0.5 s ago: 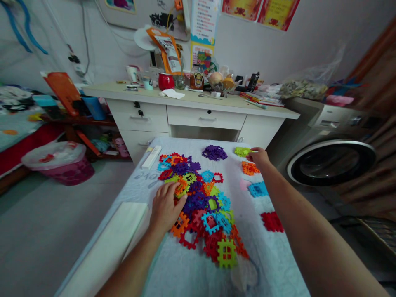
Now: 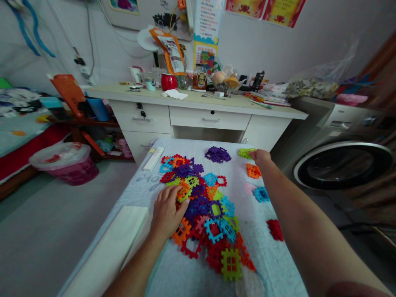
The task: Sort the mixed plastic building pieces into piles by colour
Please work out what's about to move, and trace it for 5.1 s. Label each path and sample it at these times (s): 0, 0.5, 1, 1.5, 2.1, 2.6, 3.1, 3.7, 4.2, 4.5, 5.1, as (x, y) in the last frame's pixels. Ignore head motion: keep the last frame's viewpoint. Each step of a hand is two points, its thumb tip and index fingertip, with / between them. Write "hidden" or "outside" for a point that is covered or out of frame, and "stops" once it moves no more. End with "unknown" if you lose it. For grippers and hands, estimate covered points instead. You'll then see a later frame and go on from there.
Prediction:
red square frame piece: (221, 181) (221, 181) (221, 181) (224, 188) (267, 210) (284, 239) (289, 236) (289, 236) hidden hidden hidden
light blue lattice piece: (228, 206) (228, 206) (228, 206) (228, 206) (228, 206) (228, 206) (228, 206) (231, 209) (258, 195) (279, 191) (274, 195)
right hand: (252, 151)/(254, 147) (249, 157)/(253, 154) (232, 188)/(228, 181) (227, 191)/(224, 187) (265, 198)/(262, 201) (285, 228)/(279, 226) (245, 225)/(240, 220) (233, 217)/(232, 203) (258, 202)/(261, 194) (279, 193)/(283, 190) (283, 197)/(281, 197)

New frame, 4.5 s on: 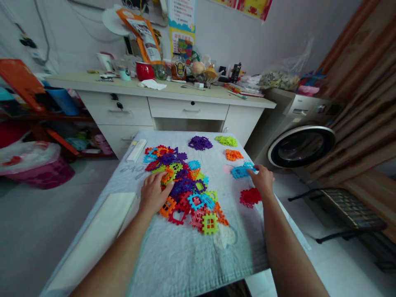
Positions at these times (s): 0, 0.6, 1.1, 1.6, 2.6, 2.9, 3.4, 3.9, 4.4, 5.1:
light blue solid square piece: (204, 180) (204, 180) (204, 180) (207, 181) (218, 178) (232, 172) (237, 172) (245, 172) stops
right hand: (249, 169)/(253, 167) (253, 172)/(252, 173) (217, 181)/(213, 177) (208, 188)/(204, 176) (221, 176)/(221, 173) (237, 169)/(237, 170) (245, 170)/(242, 169) (256, 170)/(255, 167) (250, 174)/(246, 172) (205, 193)/(204, 181)

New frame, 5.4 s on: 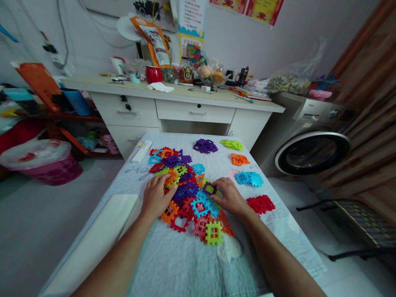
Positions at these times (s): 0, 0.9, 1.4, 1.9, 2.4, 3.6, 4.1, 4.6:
purple square frame piece: (210, 189) (205, 146) (205, 146) hidden hidden hidden hidden hidden
light blue window piece: (199, 168) (199, 168) (198, 168) (200, 165) (223, 161) (245, 172) (247, 175) hidden
lime green solid square piece: hidden (213, 192) (213, 192) (213, 192) (213, 192) (213, 192) (209, 187) (218, 184)
right hand: (211, 196)/(211, 186) (208, 153)/(207, 149) (201, 168)/(198, 163) (204, 165)/(202, 167) (227, 157)/(227, 158) (244, 168)/(241, 168) (206, 191)/(205, 179) (215, 187)/(214, 177)

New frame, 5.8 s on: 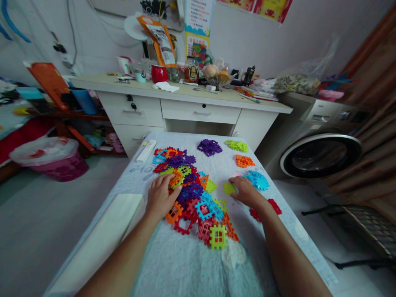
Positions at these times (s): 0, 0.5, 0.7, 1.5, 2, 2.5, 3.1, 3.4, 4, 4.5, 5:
lime green solid square piece: (229, 188) (236, 157) (238, 146) (234, 144) (236, 145) hidden hidden hidden hidden hidden hidden
lime green solid square piece: (210, 186) (210, 186) (210, 186) (210, 186) (210, 186) (211, 184) (217, 185) (217, 185) (234, 144) stops
right hand: (232, 194)/(229, 182) (237, 162)/(237, 158) (237, 151)/(239, 147) (233, 146)/(231, 145) (217, 167)/(216, 166) (214, 189)/(215, 185) (224, 193)/(217, 182) (222, 192)/(217, 181) (235, 150)/(238, 144) (239, 144)/(242, 141) (237, 149)/(235, 146)

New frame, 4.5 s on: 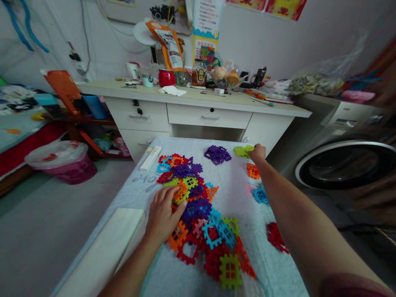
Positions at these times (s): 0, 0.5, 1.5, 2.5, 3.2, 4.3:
lime green solid square piece: (247, 149) (245, 151) (246, 152) (251, 159) hidden hidden
light blue cut-out square piece: (213, 234) (213, 234) (213, 234) (213, 234) (213, 221) (215, 210)
lime green window piece: (230, 271) (230, 271) (230, 271) (230, 271) (219, 246) (218, 223)
right hand: (250, 152)/(254, 148) (248, 158)/(245, 153) (249, 158)/(246, 149) outside/(232, 222) (207, 273)/(217, 214) (218, 216)/(214, 209)

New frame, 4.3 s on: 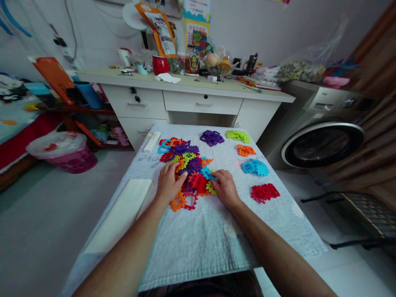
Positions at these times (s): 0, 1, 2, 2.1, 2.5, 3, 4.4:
light blue cut-out square piece: (210, 175) (250, 166) (251, 166) (251, 166) hidden hidden hidden
lime green window piece: (211, 188) (211, 188) (214, 187) (214, 187) (213, 188) (218, 181) (237, 135)
right hand: (212, 180)/(209, 176) (257, 170)/(253, 168) (212, 193)/(214, 179) (212, 195)/(214, 180) (216, 190)/(215, 185) (222, 179)/(225, 179) (243, 138)/(241, 136)

